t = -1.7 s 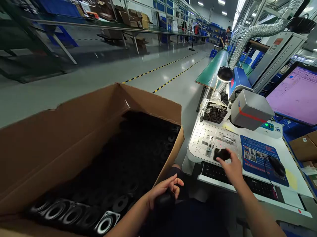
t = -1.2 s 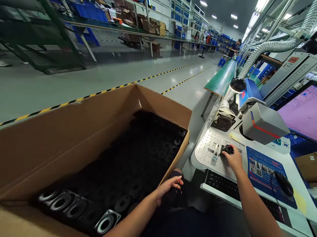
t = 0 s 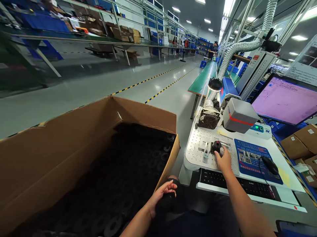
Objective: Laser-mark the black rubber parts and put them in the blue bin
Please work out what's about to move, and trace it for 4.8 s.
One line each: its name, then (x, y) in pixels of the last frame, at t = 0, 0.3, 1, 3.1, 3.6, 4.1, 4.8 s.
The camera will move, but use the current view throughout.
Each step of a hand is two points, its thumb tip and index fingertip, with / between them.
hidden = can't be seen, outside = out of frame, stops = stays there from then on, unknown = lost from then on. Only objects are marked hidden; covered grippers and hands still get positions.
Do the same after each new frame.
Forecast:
black rubber part: (216, 147) (217, 146) (217, 146) outside hidden hidden hidden
black rubber part: (166, 201) (169, 199) (172, 196) hidden (207, 205) (211, 208) (223, 170)
right hand: (217, 152)/(222, 147) (227, 179)/(227, 173) (224, 185)/(223, 179) outside unknown

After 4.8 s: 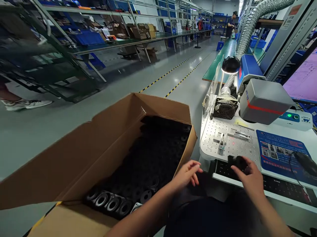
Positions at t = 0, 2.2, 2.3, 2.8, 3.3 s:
black rubber part: (238, 164) (234, 138) stops
black rubber part: hidden hidden (189, 202) (193, 201) (201, 202)
black rubber part: hidden hidden (185, 212) (190, 213) (195, 214)
right hand: (233, 166)/(241, 158) (245, 171)/(244, 165) (245, 179)/(242, 172) (242, 182)/(239, 174) (203, 223)/(203, 190)

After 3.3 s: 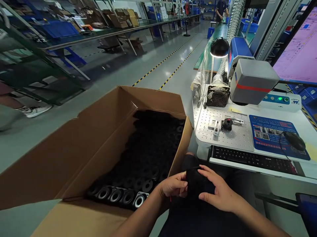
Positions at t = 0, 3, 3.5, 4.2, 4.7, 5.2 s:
black rubber part: (227, 124) outside hidden hidden hidden hidden
black rubber part: (197, 182) hidden hidden (221, 187) (229, 131) (225, 124)
black rubber part: (192, 193) hidden hidden (197, 193) (166, 171) (170, 169)
right hand: (200, 199)/(198, 172) outside unknown

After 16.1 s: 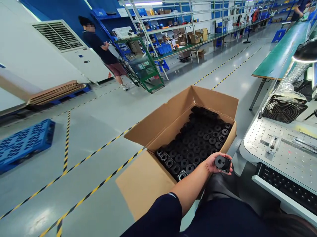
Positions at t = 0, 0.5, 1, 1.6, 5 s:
black rubber part: (222, 163) (225, 166) (249, 199) (295, 147) (291, 141)
left hand: (224, 156)/(232, 160) (225, 155)/(232, 163) (241, 172)/(253, 193) (218, 121)/(214, 115) (216, 172)/(216, 177)

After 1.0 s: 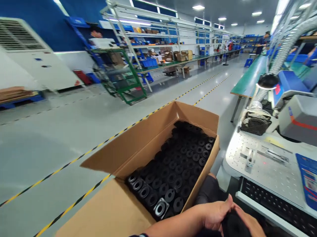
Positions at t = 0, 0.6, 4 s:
black rubber part: (234, 224) (268, 159) (265, 153)
left hand: (225, 193)/(238, 216) (201, 137)/(197, 131) (199, 198)/(198, 204)

